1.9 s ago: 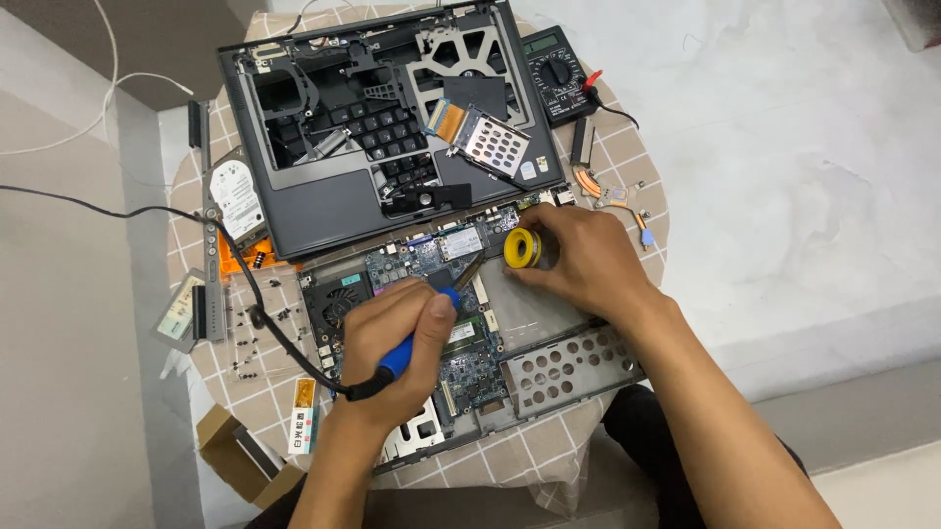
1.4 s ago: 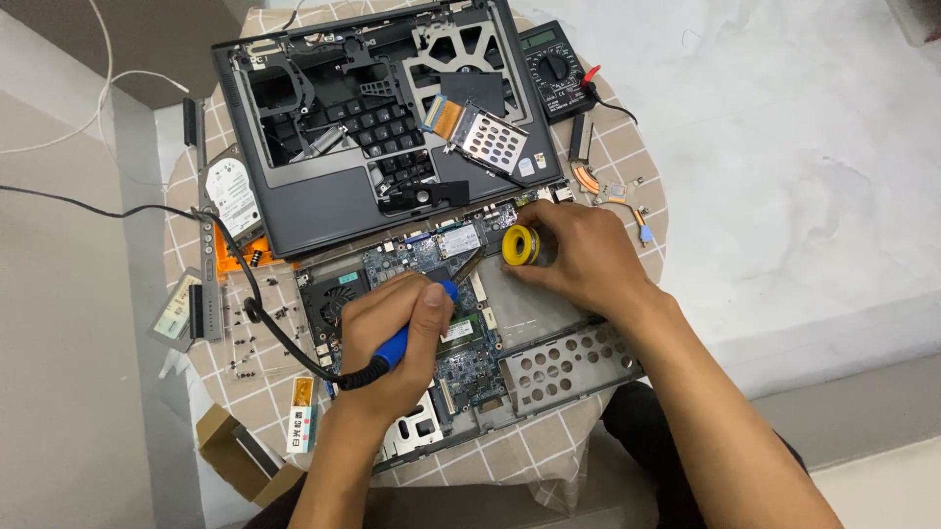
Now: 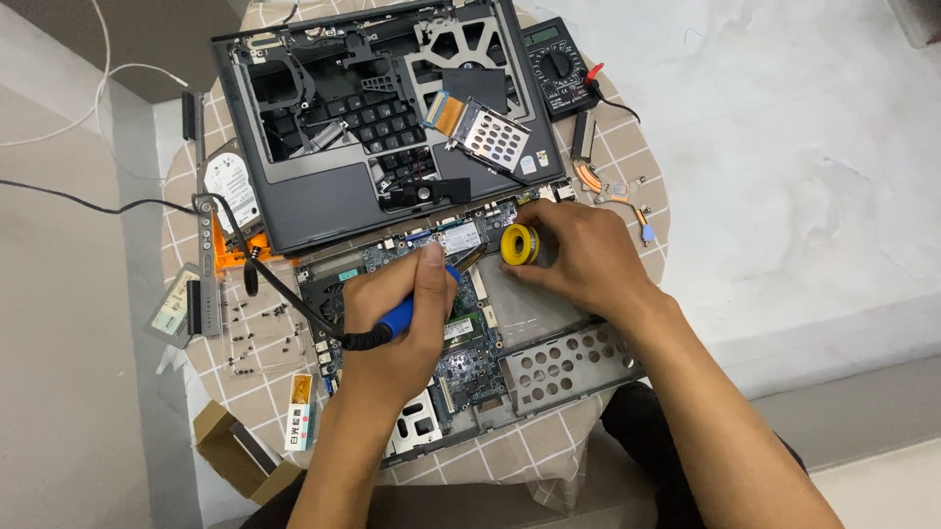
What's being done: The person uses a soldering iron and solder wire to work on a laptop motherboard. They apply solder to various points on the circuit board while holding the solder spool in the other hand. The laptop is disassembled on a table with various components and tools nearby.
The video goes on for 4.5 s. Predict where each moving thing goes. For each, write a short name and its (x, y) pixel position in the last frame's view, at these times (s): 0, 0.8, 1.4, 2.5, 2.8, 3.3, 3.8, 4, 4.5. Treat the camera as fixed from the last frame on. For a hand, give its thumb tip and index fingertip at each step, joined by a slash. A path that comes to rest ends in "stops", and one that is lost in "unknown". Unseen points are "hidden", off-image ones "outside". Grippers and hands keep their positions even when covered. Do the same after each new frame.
blue-handled soldering iron: (404, 312) (405, 307) (406, 306) (408, 305) (411, 305) (372, 308) (193, 287) (182, 293) (196, 289)
yellow solder wire spool: (519, 244) (516, 246) (515, 247) (517, 256) (541, 226) (552, 218) (568, 198) (576, 186) (595, 185)
left hand: (428, 245)/(452, 322) (430, 238)/(453, 315) (434, 237)/(453, 315) (429, 235)/(453, 317) (435, 234)/(459, 316) (400, 232)/(432, 306) (31, 245)/(115, 323) (11, 257)/(102, 331) (84, 277)/(136, 303)
right hand: (512, 270)/(515, 222) (515, 270)/(513, 220) (514, 272)/(511, 223) (511, 281)/(513, 236) (523, 255)/(536, 206) (532, 253)/(541, 195) (551, 231)/(552, 181) (557, 220)/(561, 170) (569, 219)/(586, 157)

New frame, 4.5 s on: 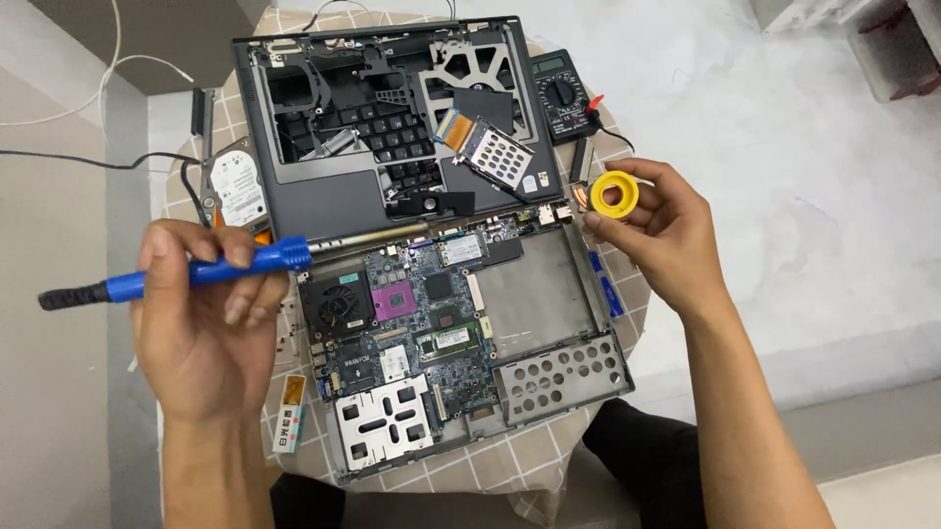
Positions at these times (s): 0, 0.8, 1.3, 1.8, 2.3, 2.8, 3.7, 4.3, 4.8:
blue-handled soldering iron: (262, 259) (157, 325) (174, 318) (78, 387) (119, 371) (132, 364) (144, 360) (143, 361) (126, 352)
yellow solder wire spool: (615, 194) (495, 276) (431, 296) (429, 280) stops
left hand: (169, 237)/(208, 266) outside/(81, 322) (47, 291)/(109, 313) outside/(3, 375) (66, 319)/(85, 358) (85, 311)/(112, 348) (99, 305)/(129, 343) (102, 303)/(128, 342) outside/(55, 346)
right hand: (589, 224)/(607, 169) (481, 310)/(493, 254) (421, 325)/(430, 285) (419, 310)/(433, 267) (417, 306)/(431, 258) (420, 305)/(433, 256) (420, 303)/(433, 255) (422, 301)/(436, 253) (421, 306)/(422, 255)

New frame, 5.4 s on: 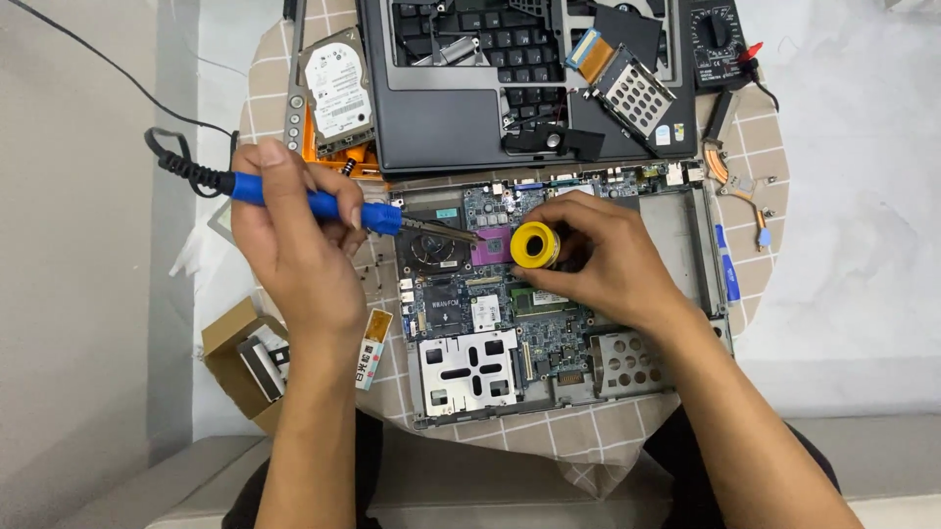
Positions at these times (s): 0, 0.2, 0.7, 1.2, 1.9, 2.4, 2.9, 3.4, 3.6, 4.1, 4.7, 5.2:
blue-handled soldering iron: (353, 213) (356, 210) (364, 210) (369, 211) (370, 210) (370, 209) (370, 210) (372, 213) (366, 213) (373, 216) (357, 214) (349, 217)
left hand: (269, 148)/(304, 179) (282, 147)/(305, 177) (293, 148)/(320, 183) (302, 150)/(328, 179) (305, 147)/(330, 182) (304, 146)/(329, 181) (303, 148)/(328, 183) (304, 149)/(330, 184) (296, 150)/(318, 185) (307, 159)/(333, 189) (280, 158)/(312, 190) (269, 165)/(304, 192)

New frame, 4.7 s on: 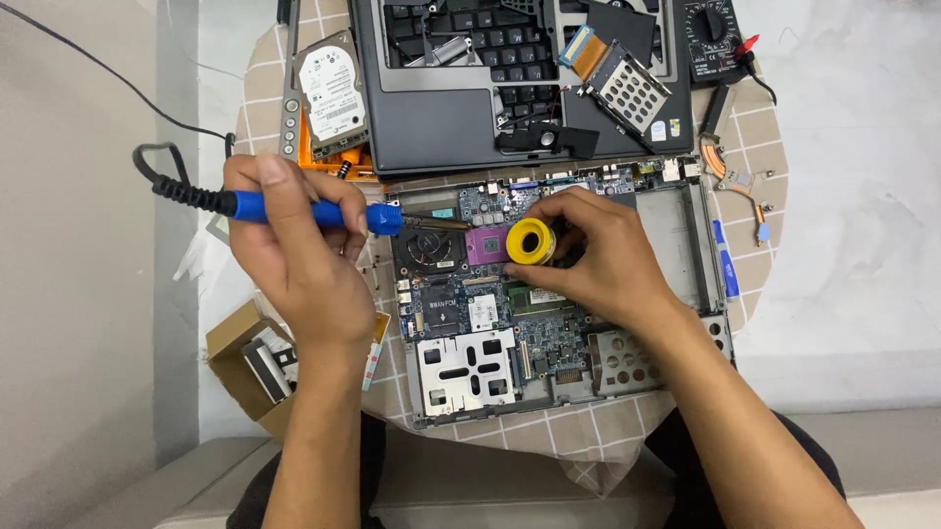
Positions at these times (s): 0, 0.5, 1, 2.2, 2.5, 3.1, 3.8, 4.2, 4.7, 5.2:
blue-handled soldering iron: (350, 216) (341, 219) (351, 221) (363, 224) (365, 224) (364, 223) (370, 227) (374, 228) (381, 231) (396, 234)
left hand: (271, 162)/(305, 193) (260, 169)/(296, 195) (279, 175)/(310, 198) (299, 174)/(327, 202) (304, 175)/(332, 199) (307, 175)/(335, 199) (319, 181)/(340, 203) (328, 180)/(347, 202) (343, 188)/(361, 209) (369, 191)/(389, 218)
right hand: (508, 274)/(525, 222) (500, 271)/(517, 219) (494, 271)/(514, 220) stops

